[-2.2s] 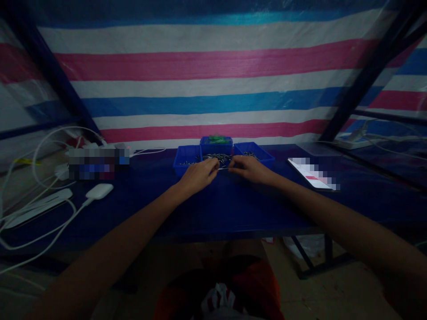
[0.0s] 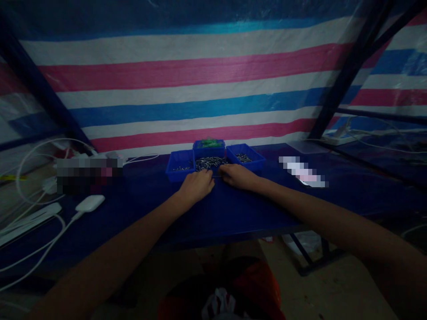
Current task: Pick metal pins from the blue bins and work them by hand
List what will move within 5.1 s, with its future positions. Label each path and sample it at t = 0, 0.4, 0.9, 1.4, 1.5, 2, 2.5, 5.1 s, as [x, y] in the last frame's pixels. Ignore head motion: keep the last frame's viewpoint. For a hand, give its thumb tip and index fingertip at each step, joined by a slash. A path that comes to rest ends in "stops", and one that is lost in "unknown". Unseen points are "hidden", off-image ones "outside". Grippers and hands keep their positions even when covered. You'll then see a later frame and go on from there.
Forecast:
smartphone with lit screen: [304, 172] [304, 172] [304, 172] [304, 172] [304, 172] [304, 172] [304, 172] [238, 194]
left hand: [213, 179]/[210, 177] [213, 182]/[212, 183] [217, 176]/[217, 178] [218, 179]/[220, 177] [216, 180]/[218, 176] [214, 180]/[214, 178] [212, 181]/[211, 181] unknown
right hand: [225, 177]/[220, 177] [225, 180]/[221, 181] [224, 178]/[223, 180] [221, 179]/[221, 180] [221, 180]/[220, 179] [222, 178]/[223, 179] [224, 177]/[226, 179] [233, 213]/[266, 175]

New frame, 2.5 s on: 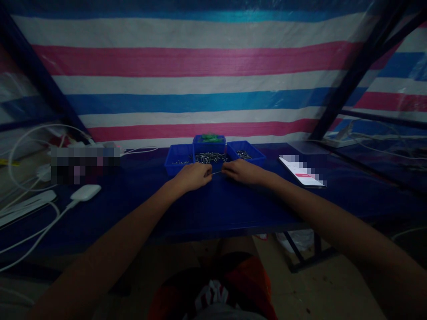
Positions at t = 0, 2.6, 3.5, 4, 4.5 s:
smartphone with lit screen: [302, 172] [242, 186] [262, 190] [301, 176] [295, 174]
right hand: [223, 173]/[225, 176] [231, 208]/[267, 172] [252, 210]/[282, 180] [291, 183]/[319, 163] [260, 171]/[265, 157]

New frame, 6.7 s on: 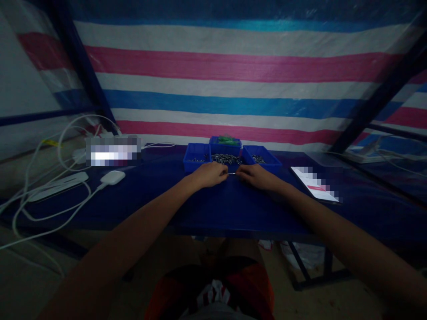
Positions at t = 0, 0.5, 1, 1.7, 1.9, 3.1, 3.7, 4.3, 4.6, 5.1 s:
thin metal pin: [232, 173] [232, 174] [232, 176] [231, 173] [232, 173] [243, 158] [266, 153] hidden hidden hidden
left hand: [228, 176]/[226, 177] [225, 176]/[225, 178] [224, 178]/[224, 179] [226, 175]/[223, 176] [227, 173]/[224, 177] [228, 170]/[227, 168] [225, 178]/[222, 173] [225, 173]/[224, 169] [226, 173]/[226, 168] [231, 179]/[228, 179]
right hand: [237, 175]/[237, 179] [239, 175]/[238, 177] [239, 179]/[238, 178] [238, 175]/[238, 178] [238, 172]/[242, 180] [250, 160]/[248, 160] [266, 154]/[265, 155] [239, 178]/[236, 178] stops

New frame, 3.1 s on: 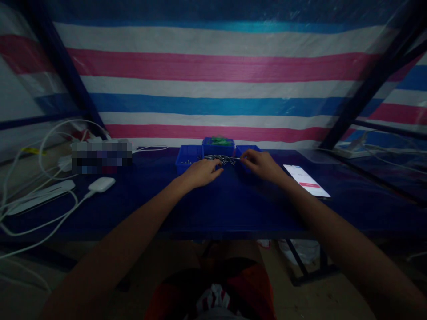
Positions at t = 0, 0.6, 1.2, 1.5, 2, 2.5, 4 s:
thin metal pin: [236, 158] [258, 153] hidden hidden hidden hidden hidden
left hand: [222, 171]/[221, 169] [219, 179]/[216, 174] [219, 174]/[218, 170] [220, 174]/[220, 169] [224, 180]/[222, 180] [223, 184]/[224, 184] [226, 176]/[227, 175]
right hand: [243, 160]/[241, 160] [258, 154]/[257, 154] [233, 178]/[230, 178] [232, 179]/[230, 179] [234, 178]/[231, 178] [233, 179]/[228, 176] [230, 177]/[229, 179]

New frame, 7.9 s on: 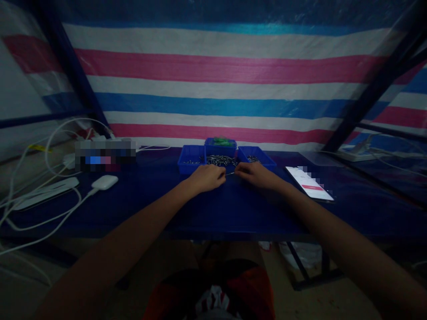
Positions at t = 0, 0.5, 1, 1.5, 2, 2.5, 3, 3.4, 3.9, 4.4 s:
left hand: [224, 177]/[222, 179] [229, 176]/[230, 176] [224, 174]/[223, 174] [227, 183]/[225, 184] [224, 179]/[225, 178] [232, 176]/[232, 176] [229, 180]/[229, 178] [226, 180]/[225, 177] [225, 177]/[223, 178] [225, 174]/[226, 174]
right hand: [237, 174]/[235, 176] [234, 182]/[234, 181] [237, 173]/[236, 174] [234, 175]/[232, 175] [237, 171]/[234, 171] [234, 181]/[234, 182] [233, 182]/[232, 182] [235, 177]/[233, 177] [237, 172]/[236, 174] [236, 177]/[234, 178]

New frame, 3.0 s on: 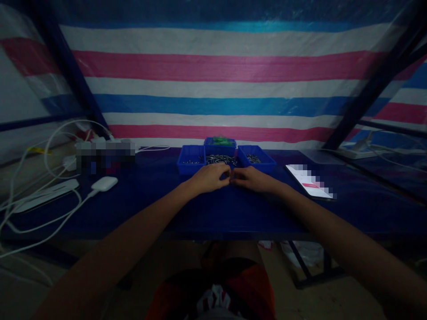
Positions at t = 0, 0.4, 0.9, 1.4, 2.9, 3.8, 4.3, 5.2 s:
left hand: [228, 179]/[228, 177] [225, 179]/[224, 176] [224, 176]/[222, 177] [225, 174]/[225, 174] [223, 178]/[222, 177] [224, 174]/[220, 179] [224, 175]/[223, 173] [225, 170]/[221, 174]
right hand: [232, 182]/[231, 181] [234, 177]/[232, 177] [236, 172]/[235, 173] [236, 177]/[234, 178] [237, 179]/[235, 179] [234, 175]/[238, 181] [237, 175]/[235, 175] [235, 172]/[237, 178]

